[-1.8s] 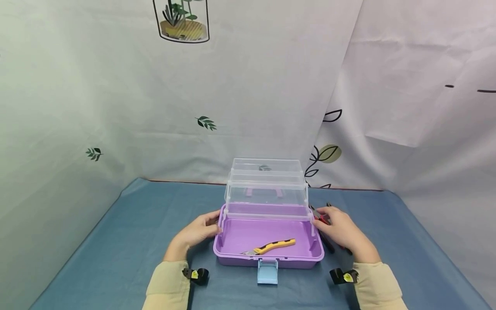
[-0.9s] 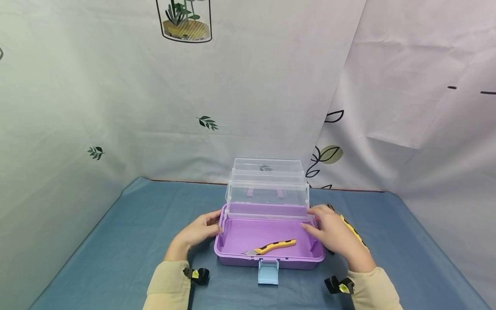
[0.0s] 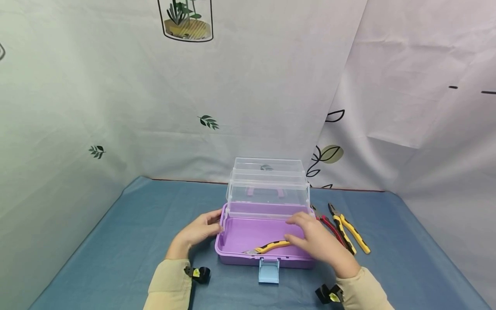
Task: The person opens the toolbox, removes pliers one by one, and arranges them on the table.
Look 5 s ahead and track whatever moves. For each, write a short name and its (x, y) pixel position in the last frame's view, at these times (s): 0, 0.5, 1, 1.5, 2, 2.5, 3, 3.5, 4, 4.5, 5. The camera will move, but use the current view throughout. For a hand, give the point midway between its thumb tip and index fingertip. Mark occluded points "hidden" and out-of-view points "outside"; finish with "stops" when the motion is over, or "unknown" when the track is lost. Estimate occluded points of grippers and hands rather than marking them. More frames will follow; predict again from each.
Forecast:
yellow and black pliers: (268, 248) (268, 248) (268, 248) (268, 248) (268, 248) (267, 248) (265, 248) (266, 246) (266, 243) (267, 240) (269, 236)
right hand: (283, 233) (276, 244) (276, 245) (279, 248) (279, 253) (279, 252) (276, 252) (275, 250) (276, 247) (277, 245) (280, 244)

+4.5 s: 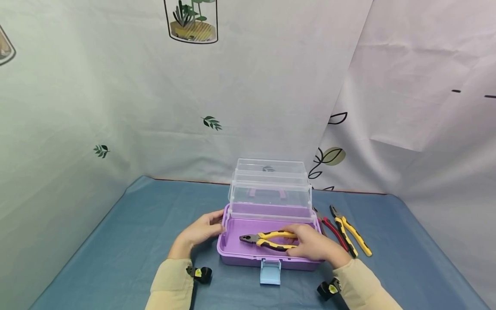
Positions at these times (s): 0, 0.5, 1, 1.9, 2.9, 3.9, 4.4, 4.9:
yellow and black pliers: (269, 240) (271, 237) (274, 235) (284, 231) (303, 224) (320, 223) (326, 224) (337, 224)
right hand: (279, 245) (282, 245) (286, 244) (296, 242) (313, 237) (332, 236) (337, 236) (346, 237)

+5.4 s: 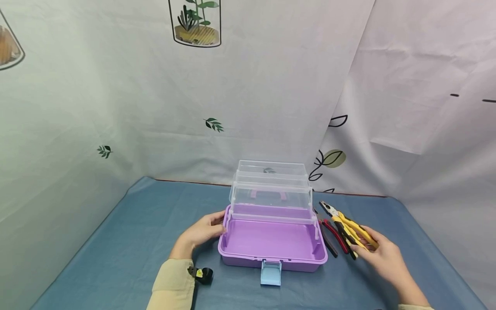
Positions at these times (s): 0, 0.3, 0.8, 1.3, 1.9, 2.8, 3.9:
yellow and black pliers: (346, 224) (350, 222) (357, 222) (364, 221) (364, 224) (363, 225) (363, 228)
right hand: (355, 239) (360, 238) (368, 237) (374, 236) (374, 237) (372, 239) (369, 239)

